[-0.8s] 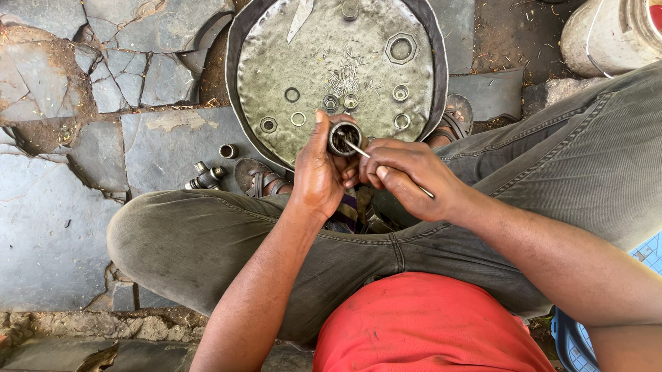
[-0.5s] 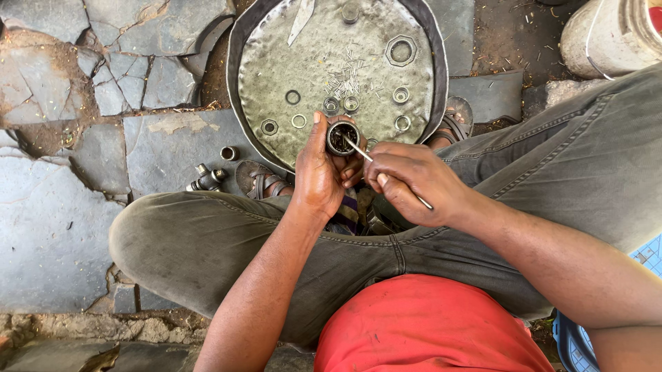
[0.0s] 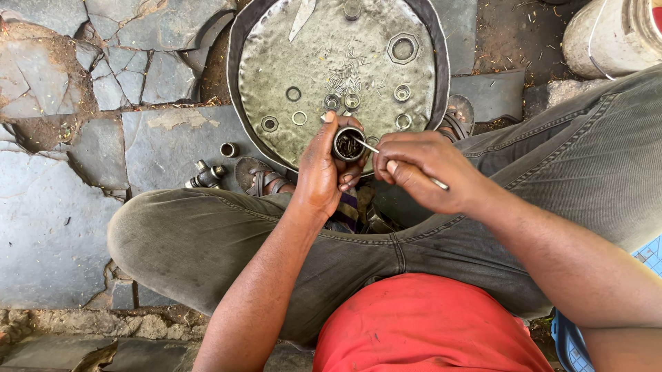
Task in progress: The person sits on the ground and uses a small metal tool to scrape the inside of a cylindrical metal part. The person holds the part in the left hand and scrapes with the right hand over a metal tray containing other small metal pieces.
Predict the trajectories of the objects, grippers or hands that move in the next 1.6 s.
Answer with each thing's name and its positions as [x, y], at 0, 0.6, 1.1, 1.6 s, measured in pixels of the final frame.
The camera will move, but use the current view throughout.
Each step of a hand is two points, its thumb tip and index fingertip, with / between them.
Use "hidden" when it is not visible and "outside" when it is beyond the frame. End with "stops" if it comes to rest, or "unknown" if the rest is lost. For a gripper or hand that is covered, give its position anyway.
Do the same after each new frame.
cylindrical metal cup part: [349, 144] [356, 153] [369, 185] [388, 182]
thin metal scraping tool: [399, 162] [406, 165] [422, 221] [420, 219]
left hand: [326, 113]/[358, 131] [341, 119]/[365, 134] [367, 154]/[382, 176] [383, 153]/[402, 178]
right hand: [391, 171]/[390, 174] [396, 175]/[395, 176] [414, 232]/[415, 227] [408, 224]/[413, 224]

